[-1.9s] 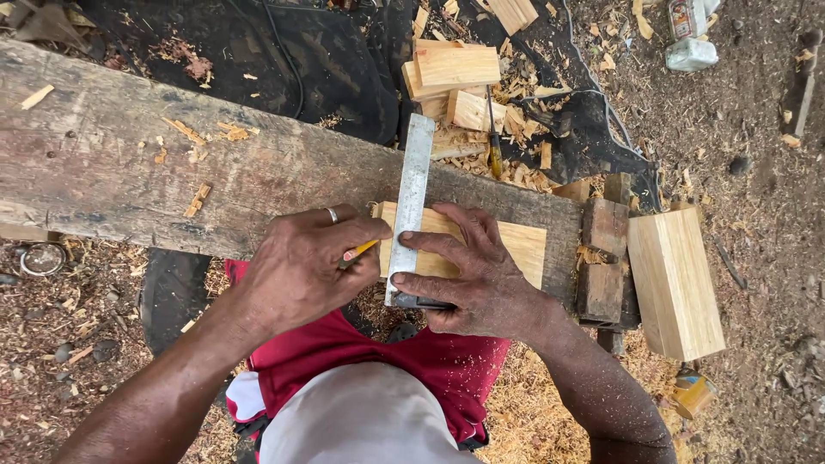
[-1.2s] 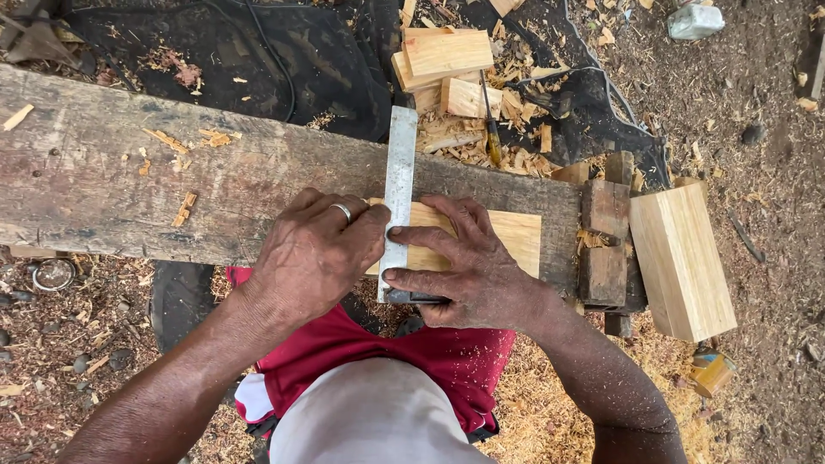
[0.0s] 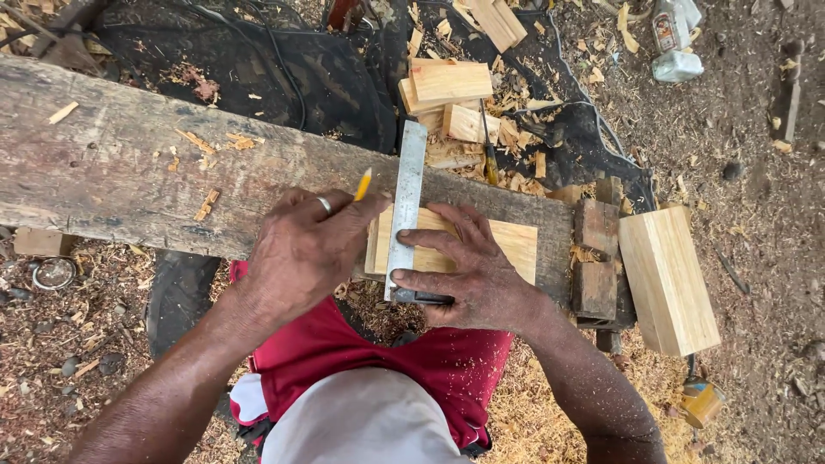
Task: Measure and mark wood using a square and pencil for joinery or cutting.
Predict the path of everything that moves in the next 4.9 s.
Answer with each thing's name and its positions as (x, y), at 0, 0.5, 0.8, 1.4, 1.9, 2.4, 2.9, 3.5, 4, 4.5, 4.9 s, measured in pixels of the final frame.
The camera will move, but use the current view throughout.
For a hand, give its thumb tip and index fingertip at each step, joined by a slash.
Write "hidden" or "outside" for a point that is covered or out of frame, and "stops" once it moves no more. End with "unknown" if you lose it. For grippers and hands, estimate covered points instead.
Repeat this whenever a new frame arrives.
metal try square with black handle: (406, 217) (490, 251) (691, 245) (564, 196) (514, 190) (510, 191) (520, 194) (591, 206) (577, 160) (589, 155) (528, 318)
short yellow pencil: (362, 187) (346, 183) (354, 177) (326, 156) (344, 160) (357, 150) (367, 151) (358, 160) (370, 158) (366, 157) (251, 164)
pale rectangular wood block: (451, 247) (451, 247) (453, 236) (444, 233) (442, 231) (443, 225) (450, 223) (443, 232) (450, 230) (449, 230) (444, 223)
left hand: (359, 233)/(379, 198) (372, 290)/(362, 182) (364, 284)/(369, 176) (313, 257)/(323, 167) (338, 260)/(345, 172) (347, 247)/(353, 168) (368, 256)/(369, 170) (352, 263)/(362, 176) (362, 256)/(370, 171) (352, 255)/(364, 172) (280, 205)/(284, 177)
right hand: (430, 308)/(394, 281) (535, 295)/(537, 274) (687, 282)/(672, 264) (517, 290)/(553, 237) (494, 282)/(524, 241) (488, 272)/(523, 238) (497, 269)/(523, 241) (636, 258)/(599, 244) (596, 224)/(568, 215) (611, 219)/(583, 210) (576, 335)/(578, 310)

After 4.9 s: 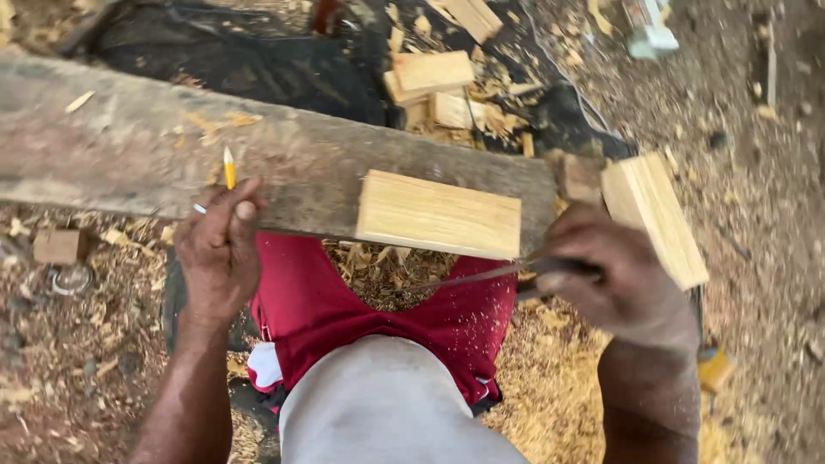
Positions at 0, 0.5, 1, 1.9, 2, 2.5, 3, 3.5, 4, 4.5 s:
metal try square with black handle: (496, 273) (382, 239) (369, 238) (369, 233) (371, 247) (376, 222) (364, 223) (362, 229) stops
short yellow pencil: (229, 171) (292, 259) (322, 258) (338, 247) (339, 265) (306, 247) (302, 247) (328, 249) (335, 252) (336, 250)
left hand: (262, 206)/(260, 179) (294, 271)/(288, 257) (322, 271)/(317, 255) (336, 267)/(332, 249) (333, 274)/(328, 257) (312, 265)/(303, 258) (306, 264)/(297, 256) (326, 262)/(318, 247) (332, 268)/(322, 250) (335, 266)/(328, 248)
right hand: (542, 281)/(541, 258) (407, 252)/(411, 237) (397, 250)/(401, 234) (388, 251)/(392, 238) (386, 256)/(389, 238) (394, 237)/(402, 229) (384, 242)/(392, 224) (382, 236)/(391, 222) (382, 239)/(389, 227) (381, 242)/(386, 230)

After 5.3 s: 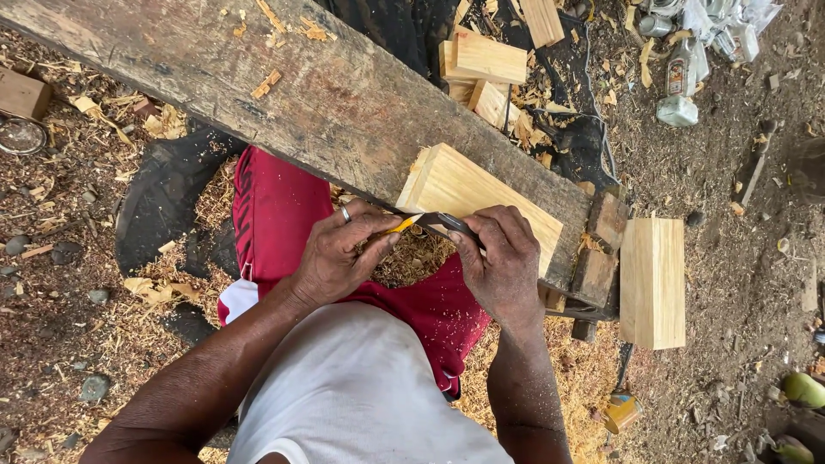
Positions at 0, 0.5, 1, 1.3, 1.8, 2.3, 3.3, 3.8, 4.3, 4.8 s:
metal try square with black handle: (438, 219) (437, 220) (430, 221) (429, 221) (433, 223) (431, 261) (457, 353) (527, 321) (508, 254) (506, 253)
short yellow pencil: (404, 224) (403, 224) (395, 226) (382, 229) (402, 228) (362, 248) (492, 324) (526, 313) (471, 286) (488, 280)
left hand: (394, 239)/(397, 219) (394, 240)/(397, 219) (386, 240)/(388, 221) (375, 244)/(377, 228) (391, 244)/(393, 223) (356, 266)/(360, 246) (447, 334)/(476, 329) (500, 291)/(533, 291) (494, 254)/(511, 240) (490, 254)/(511, 242)
right hand: (452, 233)/(464, 224) (452, 235)/(464, 226) (449, 235)/(460, 227) (450, 236)/(461, 228) (448, 237)/(459, 228) (457, 281)/(465, 271) (517, 344)/(513, 325) (538, 317)/(534, 292) (480, 280)/(470, 261) (491, 275)/(478, 259)

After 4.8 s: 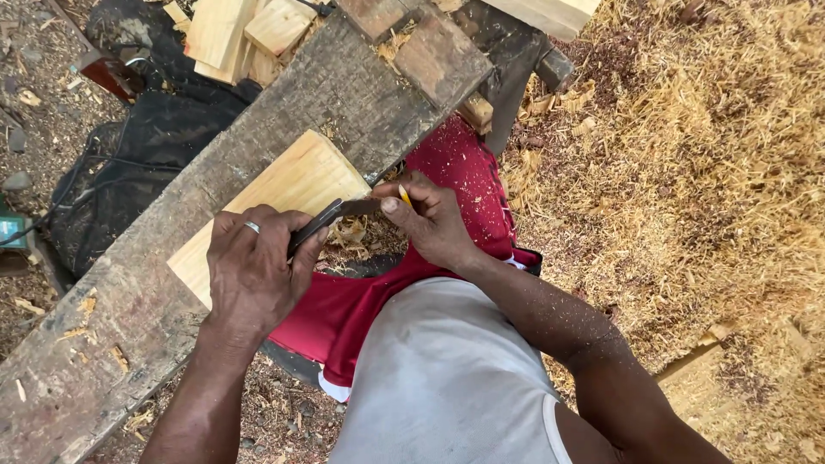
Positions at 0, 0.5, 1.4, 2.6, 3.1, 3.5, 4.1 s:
metal try square with black handle: (330, 213) (331, 213) (332, 212) (331, 216) (326, 214) (314, 230) (327, 219)
short yellow pencil: (405, 196) (404, 196) (410, 210) (373, 213) (380, 212) (429, 183) (396, 196)
left hand: (324, 234)/(303, 221) (329, 235)/(304, 221) (330, 236)/(304, 222) (326, 240)/(302, 226) (322, 240)/(298, 225) (311, 253)/(285, 244) (327, 235)/(307, 223)
right hand: (387, 202)/(377, 195) (386, 201)/(375, 199) (407, 197)/(383, 193) (376, 226)/(382, 218) (386, 223)/(389, 214) (434, 193)/(430, 183) (408, 208)/(406, 198)

